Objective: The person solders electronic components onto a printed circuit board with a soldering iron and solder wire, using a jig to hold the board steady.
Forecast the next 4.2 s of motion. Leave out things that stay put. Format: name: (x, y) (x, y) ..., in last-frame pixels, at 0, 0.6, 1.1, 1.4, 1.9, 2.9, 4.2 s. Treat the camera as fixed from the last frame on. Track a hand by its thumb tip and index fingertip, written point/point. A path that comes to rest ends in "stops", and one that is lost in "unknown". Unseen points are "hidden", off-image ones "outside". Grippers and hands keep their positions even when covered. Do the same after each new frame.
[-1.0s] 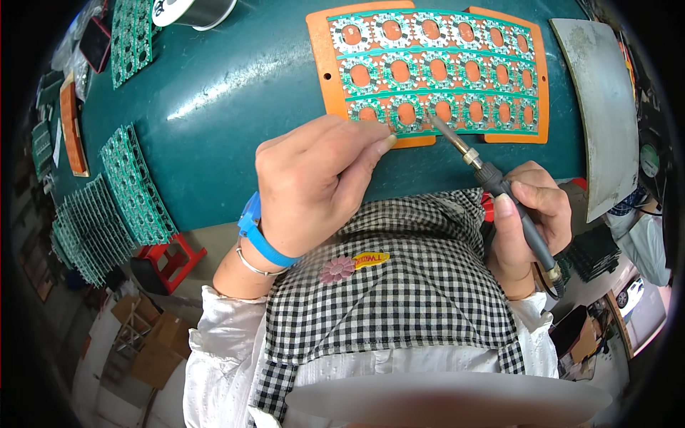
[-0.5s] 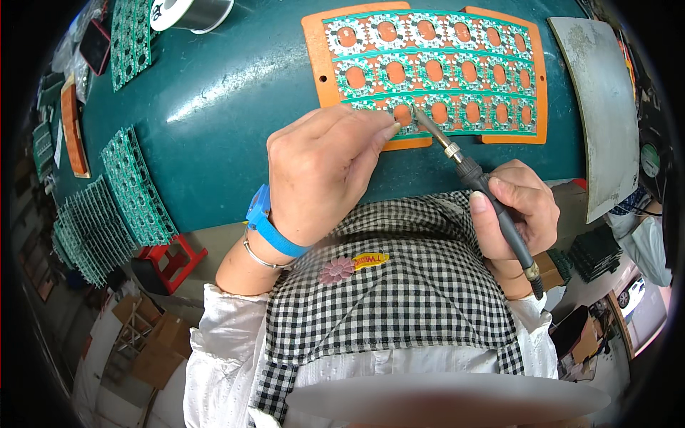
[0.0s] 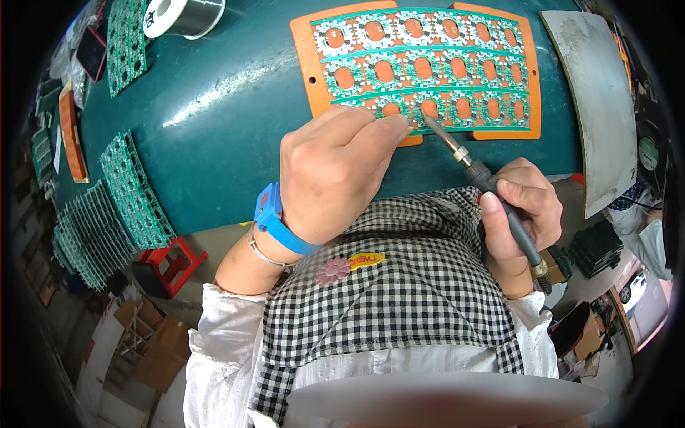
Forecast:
soldering iron with dark gray handle: (487, 186) (512, 186) (483, 189) (514, 182) (501, 180) (508, 187) (527, 183)
thin silver solder wire: (415, 124) (407, 138) (408, 133) (404, 136) (423, 119) (443, 127) (415, 145)
left hand: (391, 137)/(404, 120) (380, 144)/(381, 141) (380, 142)/(387, 135) (382, 142)/(385, 134) (396, 133)/(400, 125) (413, 136)/(428, 125) (391, 154)/(392, 157)
right hand: (480, 191)/(505, 186) (510, 195)/(535, 191) (478, 192)/(502, 188) (512, 191)/(534, 186) (493, 178)/(516, 176) (506, 184)/(525, 185) (522, 186)/(544, 190)

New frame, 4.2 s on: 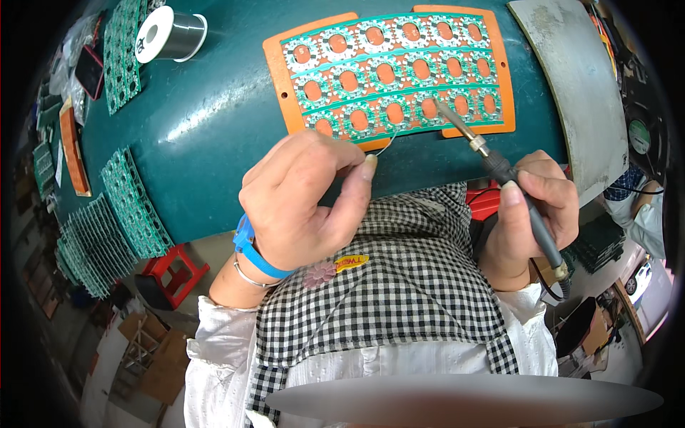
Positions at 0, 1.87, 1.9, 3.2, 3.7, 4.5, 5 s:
soldering iron with dark gray handle: (504, 175) (519, 173) (517, 170) (520, 162) (531, 165) (541, 161) (538, 158)
thin silver solder wire: (385, 147) (440, 123) (440, 123) (449, 108) (468, 116) (472, 113) (471, 100)
left hand: (364, 157)/(363, 159) (408, 137)/(418, 128) (409, 135)/(419, 126) (428, 114)/(432, 108) (443, 121)/(449, 115) (450, 120)/(450, 117) (455, 107)/(453, 101)
right hand: (500, 179)/(522, 180) (517, 175)/(533, 173) (516, 174)/(532, 172) (520, 167)/(535, 165) (536, 171)/(550, 167) (546, 168)/(559, 165) unknown

